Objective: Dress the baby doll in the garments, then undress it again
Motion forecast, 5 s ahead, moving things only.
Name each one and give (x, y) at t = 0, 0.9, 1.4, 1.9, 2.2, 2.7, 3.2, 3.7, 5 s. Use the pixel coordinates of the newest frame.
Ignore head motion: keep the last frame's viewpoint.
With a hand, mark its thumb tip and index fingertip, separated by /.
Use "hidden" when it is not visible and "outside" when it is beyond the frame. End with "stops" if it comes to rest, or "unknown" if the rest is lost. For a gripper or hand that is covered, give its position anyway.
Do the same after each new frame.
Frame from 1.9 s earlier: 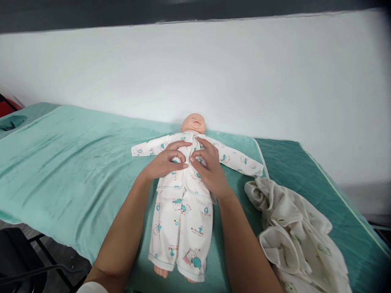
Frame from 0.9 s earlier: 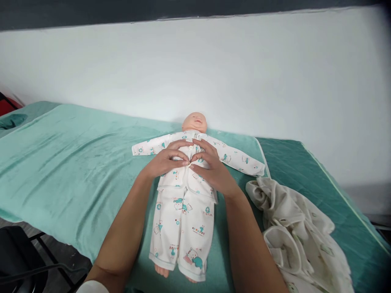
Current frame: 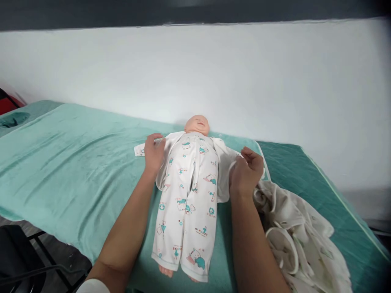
baby doll: (192, 173) (192, 173) (190, 170) (193, 171) (203, 171) (202, 172) (195, 173) (195, 167) (186, 173)
white baby shirt with teal print: (224, 167) (222, 162) (162, 166) (161, 165) (166, 165) (165, 164) (159, 168) (226, 158) (232, 165)
left hand: (164, 140)/(163, 137) (161, 141)/(167, 137) (164, 140)/(166, 139) (162, 140)/(163, 138) (157, 140)/(159, 134) (156, 143)/(159, 137) (164, 145)/(164, 142) (185, 143)/(193, 136) (223, 154)/(226, 151)
right hand: (238, 157)/(241, 151) (227, 146)/(222, 141) (176, 141)/(175, 140) (170, 148)/(169, 145) (177, 142)/(177, 141) (176, 140)/(176, 138) (214, 145)/(214, 140) (231, 158)/(230, 147) (244, 156)/(239, 154)

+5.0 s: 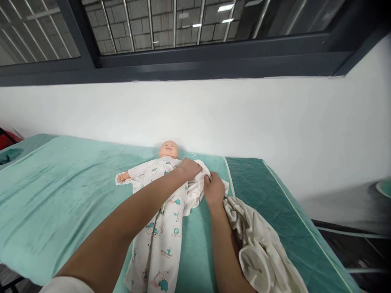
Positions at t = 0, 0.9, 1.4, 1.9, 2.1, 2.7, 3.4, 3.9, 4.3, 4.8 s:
baby doll: (164, 195) (159, 194) (159, 196) (156, 190) stops
white baby pants with teal print: (159, 232) (159, 232) (155, 228) (157, 224) (155, 226) (155, 238) (155, 239) (156, 242) (157, 230) (158, 236)
left hand: (193, 176)/(196, 173) (184, 167)/(191, 164) (169, 169)/(171, 164) (157, 174)/(156, 168) (158, 177)/(155, 176) (159, 181)/(154, 188) (142, 184)/(136, 197) (139, 200)/(133, 213) (147, 186)/(141, 196) (142, 216)/(134, 228)
right hand: (209, 176)/(207, 174) (208, 176)/(211, 168) (196, 181)/(198, 164) (171, 181)/(173, 170) (167, 184)/(172, 170) (166, 192)/(172, 195) (168, 210)/(176, 211) (167, 210)/(176, 210) (166, 207)/(170, 193) (169, 207)/(174, 207)

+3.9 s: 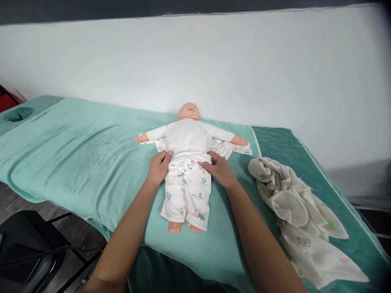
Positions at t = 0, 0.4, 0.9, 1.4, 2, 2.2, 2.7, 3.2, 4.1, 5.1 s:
white baby pants with teal print: (188, 189) (189, 179) (189, 184) (188, 188) (188, 192) (187, 193) (181, 212) outside (152, 272) (157, 187)
left hand: (171, 152)/(164, 164) (177, 139)/(170, 150) (176, 165)/(167, 176) (176, 165)/(168, 175) (173, 180)/(165, 191) (172, 179)/(164, 191) (165, 212)/(149, 218) unknown
right hand: (199, 162)/(206, 164) (200, 159)/(200, 149) (200, 160)/(204, 161) (202, 194)/(209, 197) (203, 192)/(204, 192) (191, 218)/(199, 195) (195, 229)/(192, 214) unknown

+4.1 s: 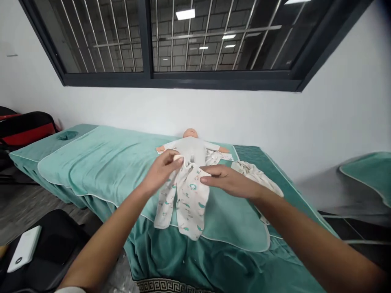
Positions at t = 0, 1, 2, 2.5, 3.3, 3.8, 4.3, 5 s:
baby doll: (192, 151) (192, 152) (170, 146) (150, 143) stops
white baby shirt with teal print: (213, 157) (213, 157) (213, 157) (213, 157) (194, 156) (209, 162) (186, 163) (176, 161)
white baby pants with teal print: (185, 195) (173, 184) (178, 191) (178, 191) (177, 177) (191, 162) (185, 179) (171, 169)
left hand: (182, 161)/(181, 160) (176, 159)/(171, 155) (163, 140)/(166, 143) (144, 141)/(146, 146) (180, 169)/(181, 165) (185, 160)/(191, 155) (184, 166)/(182, 159) (169, 182)/(176, 168)

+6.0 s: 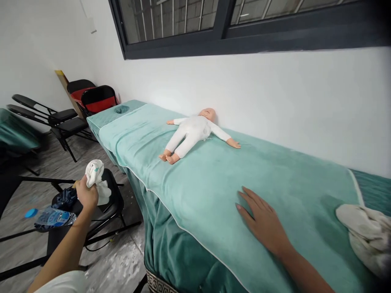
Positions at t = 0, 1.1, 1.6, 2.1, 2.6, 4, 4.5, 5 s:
white baby shirt with teal print: (96, 173) (104, 187) stops
cream baby shirt with faint print: (374, 244) (374, 244) outside (267, 215) (279, 224) (270, 217) (276, 207) (268, 216)
crumpled cream baby pants: (362, 224) (362, 224) outside (266, 192) (276, 199) (273, 199) (257, 205) hidden
left hand: (95, 182)/(89, 175) (150, 191)/(150, 183) (245, 205)/(256, 201) (251, 189)/(251, 179) (230, 173)/(245, 174) (248, 185)/(247, 178) (254, 193)/(250, 184) (244, 182)/(243, 177)
right hand: (239, 205)/(239, 194) (272, 231)/(269, 213) outside (289, 198)/(283, 201) (326, 201)/(328, 190) (295, 197)/(313, 181) (244, 215)/(257, 190) unknown

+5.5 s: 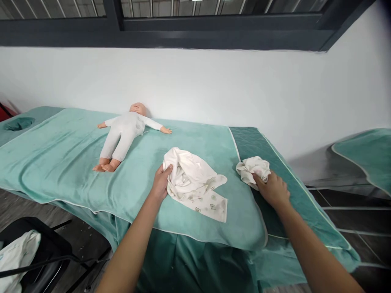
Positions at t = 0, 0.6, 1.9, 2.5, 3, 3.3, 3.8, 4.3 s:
cream baby shirt with faint print: (193, 184) (191, 188) (194, 178) (198, 207) (196, 204) (196, 202) (188, 175) (187, 174)
left hand: (174, 166)/(174, 162) (196, 162)/(190, 164) (150, 144)/(162, 133) (158, 172)/(150, 177) (173, 177)/(169, 182) (169, 169)/(168, 174) (159, 146)/(154, 143) (175, 155)/(172, 147)

